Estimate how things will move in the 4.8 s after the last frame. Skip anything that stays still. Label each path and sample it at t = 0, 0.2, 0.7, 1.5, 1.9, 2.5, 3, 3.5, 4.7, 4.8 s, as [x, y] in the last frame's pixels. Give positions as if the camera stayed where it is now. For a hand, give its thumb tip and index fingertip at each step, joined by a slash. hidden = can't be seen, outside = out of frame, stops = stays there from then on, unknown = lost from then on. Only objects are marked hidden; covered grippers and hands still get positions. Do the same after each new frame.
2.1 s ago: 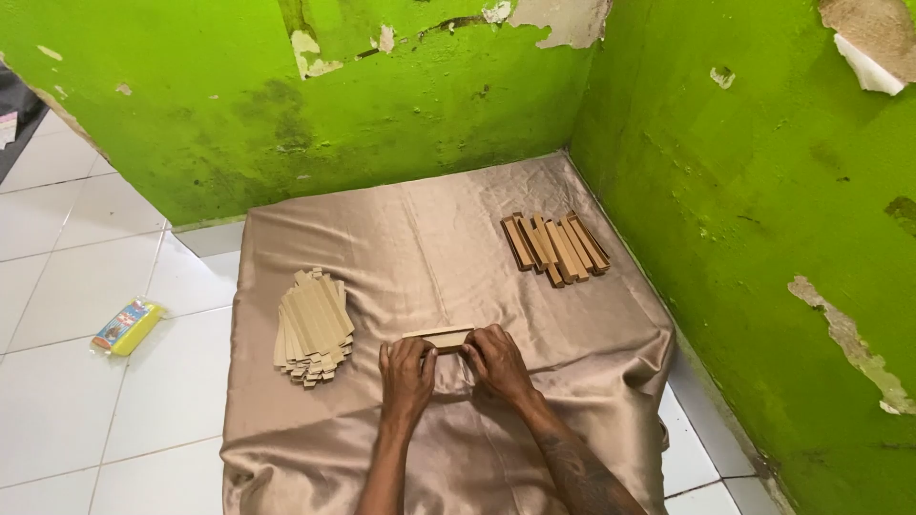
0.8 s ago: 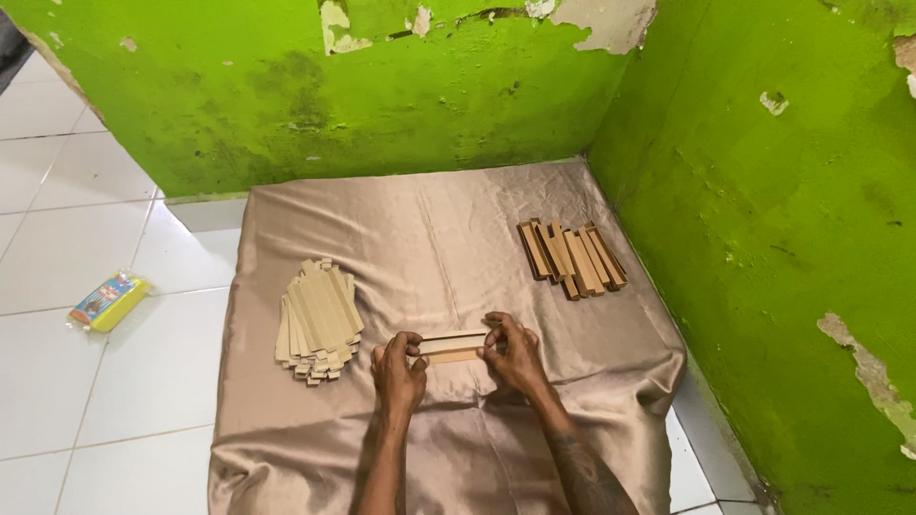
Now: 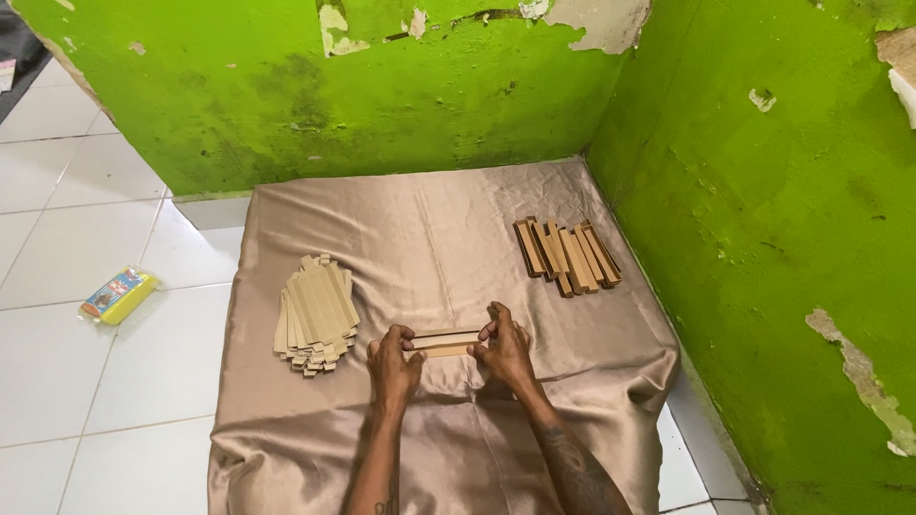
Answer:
left hand: [423, 358]/[412, 340] [408, 356]/[404, 338] [415, 356]/[420, 340] [430, 356]/[418, 318] [425, 344]/[432, 342] [435, 347]/[436, 347] [424, 346]/[427, 346] [420, 348]/[422, 343] [424, 328]/[429, 329] [418, 329]/[427, 330]
right hand: [470, 352]/[492, 305] [476, 350]/[493, 303] [485, 341]/[483, 309] [473, 350]/[469, 342] [467, 347]/[463, 338] [460, 364]/[449, 347] [476, 363]/[465, 344] [488, 359]/[486, 340] [475, 338]/[475, 335] [475, 337]/[478, 335]

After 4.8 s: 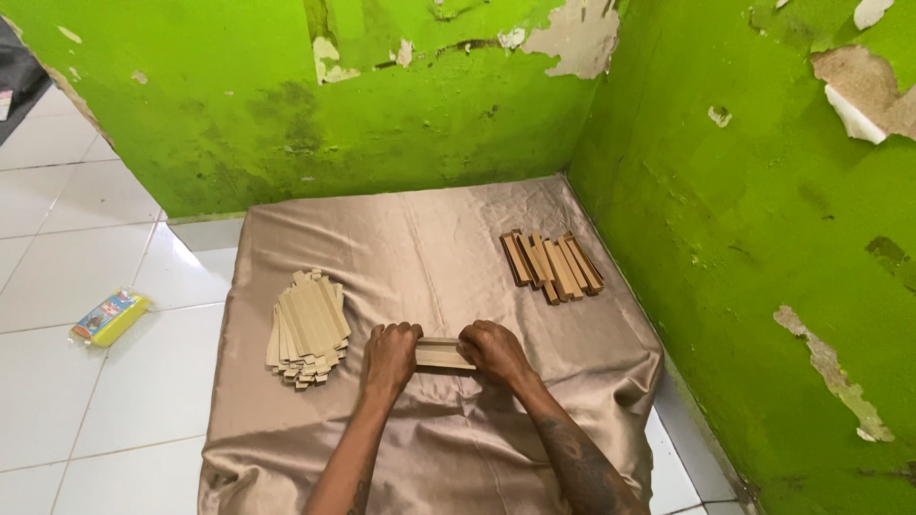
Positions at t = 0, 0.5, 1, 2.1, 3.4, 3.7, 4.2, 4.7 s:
left hand: [407, 342]/[416, 343] [419, 353]/[414, 356] [417, 363]/[422, 364] [424, 352]/[420, 357] [429, 364]/[422, 356] [434, 374]/[425, 363] [423, 354]/[422, 352] [426, 384]/[424, 393]
right hand: [462, 348]/[465, 345] [458, 355]/[461, 354] [439, 360]/[438, 360] [441, 357]/[450, 352] [454, 373]/[457, 361] [449, 376]/[453, 359] [452, 350]/[454, 348] [457, 370]/[453, 353]

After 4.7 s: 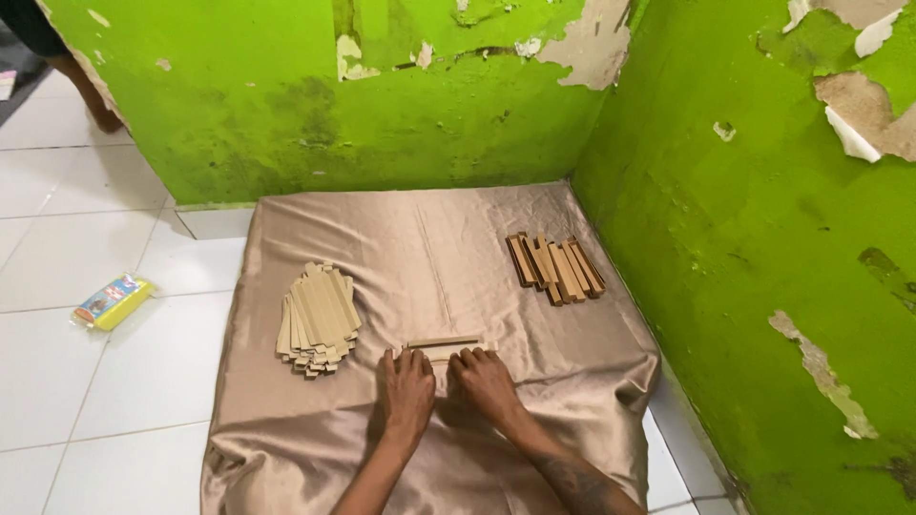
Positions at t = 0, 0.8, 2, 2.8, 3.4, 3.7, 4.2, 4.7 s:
left hand: [426, 390]/[425, 399] [432, 377]/[432, 347] [422, 383]/[409, 357] [424, 380]/[410, 359] [435, 390]/[428, 353] [433, 394]/[427, 350] [433, 386]/[427, 356] [435, 388]/[428, 363]
right hand: [459, 377]/[456, 360] [462, 370]/[455, 345] [448, 379]/[445, 350] [445, 385]/[442, 352] [440, 386]/[439, 353] [439, 389]/[440, 353] [444, 397]/[439, 356] [445, 394]/[432, 363]

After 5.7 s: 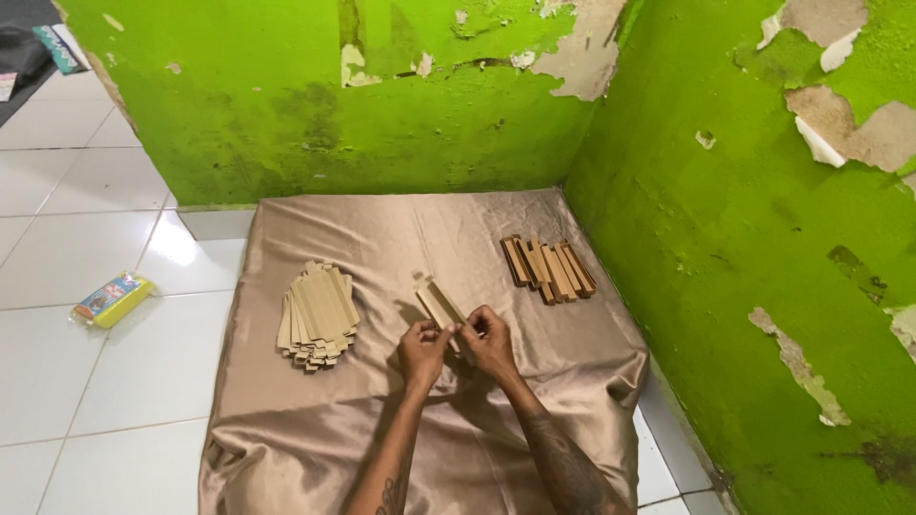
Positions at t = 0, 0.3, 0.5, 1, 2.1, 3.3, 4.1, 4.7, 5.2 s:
brown foldable cardboard box: [441, 310] [438, 322] [443, 323] [444, 331] [436, 344] [448, 347] [449, 344] [451, 343] [444, 352]
left hand: [451, 329]/[435, 325] [439, 337]/[434, 330] [439, 335]/[437, 329] [440, 336]/[440, 336] [432, 335]/[432, 346] [442, 337]/[429, 344] [439, 360]/[438, 345] [443, 356]/[443, 343] [448, 357]/[439, 351]
right hand: [459, 325]/[468, 324] [457, 330]/[465, 334] [452, 333]/[457, 343] [450, 333]/[448, 332] [449, 347]/[443, 339] [468, 350]/[465, 340] [465, 343]/[470, 324] [473, 335]/[476, 321] [468, 338]/[479, 320]

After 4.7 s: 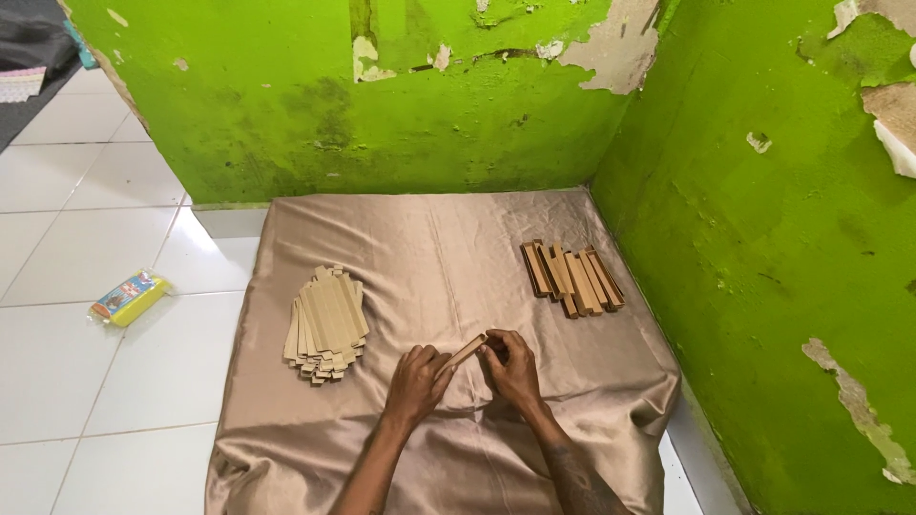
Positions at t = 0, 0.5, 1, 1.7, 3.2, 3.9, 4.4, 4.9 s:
right hand: [483, 347]/[487, 332] [479, 350]/[491, 331] [478, 356]/[483, 339] [478, 360]/[485, 329] [475, 365]/[486, 337] [472, 365]/[482, 333] [493, 327]/[490, 329] [479, 342]/[479, 341]

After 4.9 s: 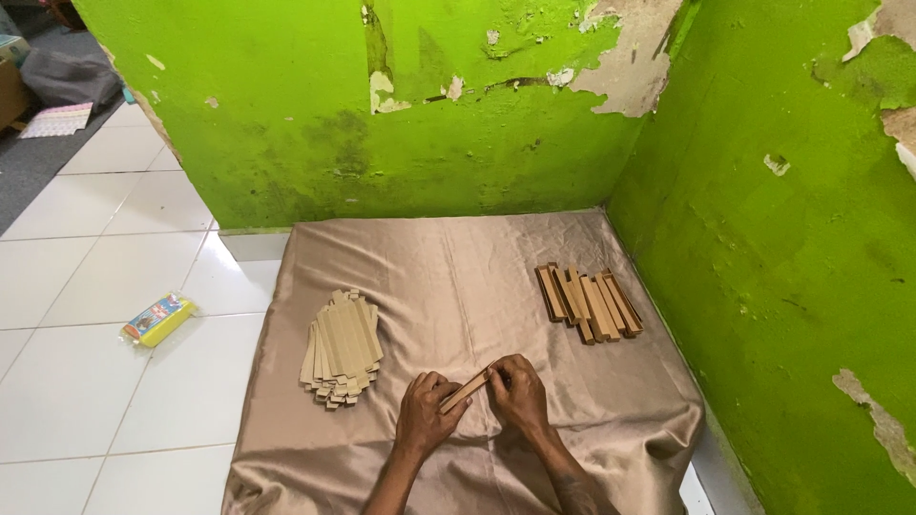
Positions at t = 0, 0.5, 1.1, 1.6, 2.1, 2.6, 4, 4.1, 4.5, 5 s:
brown foldable cardboard box: [464, 392] [469, 391] [468, 393] [467, 392] [451, 391] [452, 389] [455, 361] [456, 360] [456, 367] [466, 367]
left hand: [468, 400]/[460, 386] [471, 402]/[461, 387] [472, 403]/[463, 389] [464, 399]/[461, 386] [485, 378]/[484, 368] [488, 373]/[482, 366] [462, 406]/[467, 392] [463, 405]/[464, 381] [466, 405]/[463, 398] [462, 405]/[464, 397]
right hand: [491, 372]/[491, 371] [501, 362]/[499, 352] [495, 372]/[497, 370] [498, 381]/[494, 358] [495, 378]/[489, 366] [498, 378]/[488, 368] [477, 401]/[465, 383] [473, 398]/[468, 386] [468, 405]/[469, 398] [468, 407]/[465, 395]

